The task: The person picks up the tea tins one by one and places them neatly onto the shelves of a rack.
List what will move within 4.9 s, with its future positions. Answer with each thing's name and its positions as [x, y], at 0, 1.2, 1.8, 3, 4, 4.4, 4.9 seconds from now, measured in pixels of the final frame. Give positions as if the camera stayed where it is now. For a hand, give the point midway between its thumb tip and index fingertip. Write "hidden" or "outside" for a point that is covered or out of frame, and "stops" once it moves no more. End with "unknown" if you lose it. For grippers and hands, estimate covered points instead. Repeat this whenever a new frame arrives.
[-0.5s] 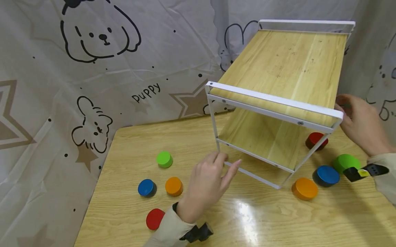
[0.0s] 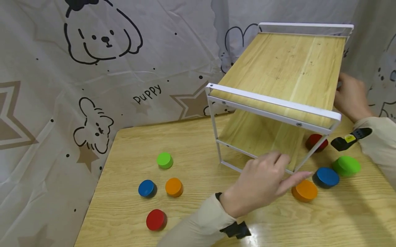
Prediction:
two-tier wooden rack with white frame: [281, 101] [263, 92] [244, 97] [243, 102] stops
left hand: [291, 175] [259, 155] [190, 137] [185, 147] [187, 150] stops
right hand: [322, 82] [313, 90] [301, 115] [301, 165] [296, 188] [296, 187] [296, 184]

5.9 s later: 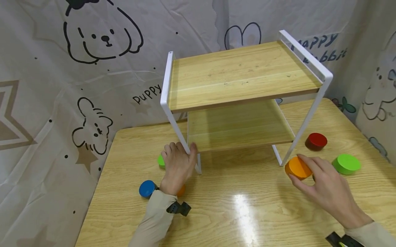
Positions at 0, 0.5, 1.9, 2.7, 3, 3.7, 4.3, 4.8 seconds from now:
orange round tea tin: [298, 168] [291, 154] [280, 129] stops
right hand: [292, 165] [284, 150] [274, 127] [274, 127] [274, 128] [299, 145] [313, 163] [317, 172]

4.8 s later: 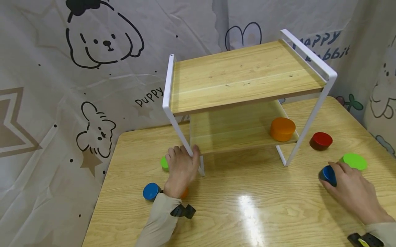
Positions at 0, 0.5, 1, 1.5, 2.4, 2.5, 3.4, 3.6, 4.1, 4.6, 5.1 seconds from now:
blue round tea tin: [330, 176] [329, 175] [325, 172] [321, 167] [305, 165] [302, 164] [275, 160] [267, 154] [261, 144] [260, 135] [259, 132]
right hand: [322, 172] [323, 172] [318, 169] [314, 163] [296, 162] [293, 162] [268, 158] [262, 153] [254, 143] [253, 134] [253, 131]

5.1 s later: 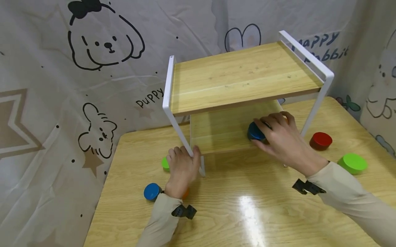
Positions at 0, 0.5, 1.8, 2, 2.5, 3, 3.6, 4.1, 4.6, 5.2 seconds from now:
green round tea tin: [353, 164] [353, 164] [353, 164] [353, 164] [353, 164] [348, 162] [348, 163] [343, 162] [338, 159] [334, 156]
right hand: [252, 131] [252, 129] [268, 136] [283, 145] [324, 146] [343, 156] [343, 158] [336, 156] [330, 153] [326, 151]

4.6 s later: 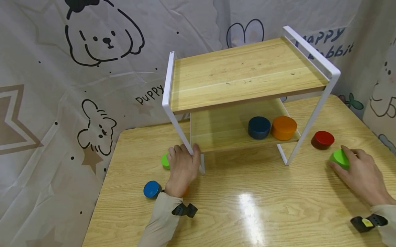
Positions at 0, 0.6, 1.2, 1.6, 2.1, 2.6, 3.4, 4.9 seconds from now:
green round tea tin: [341, 159] [337, 156] [334, 155] [332, 156] [331, 158] [326, 159] [322, 161] [291, 167]
right hand: [332, 152] [328, 150] [325, 149] [323, 150] [322, 150] [317, 151] [314, 156] [283, 164]

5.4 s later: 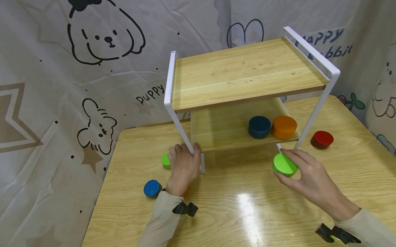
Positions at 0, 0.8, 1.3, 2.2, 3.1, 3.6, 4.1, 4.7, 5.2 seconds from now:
green round tea tin: [285, 165] [269, 160] [259, 156] [233, 135] [230, 131] stops
right hand: [277, 162] [261, 156] [251, 153] [226, 134] [224, 129] [229, 130] [235, 137] [245, 145] [263, 161]

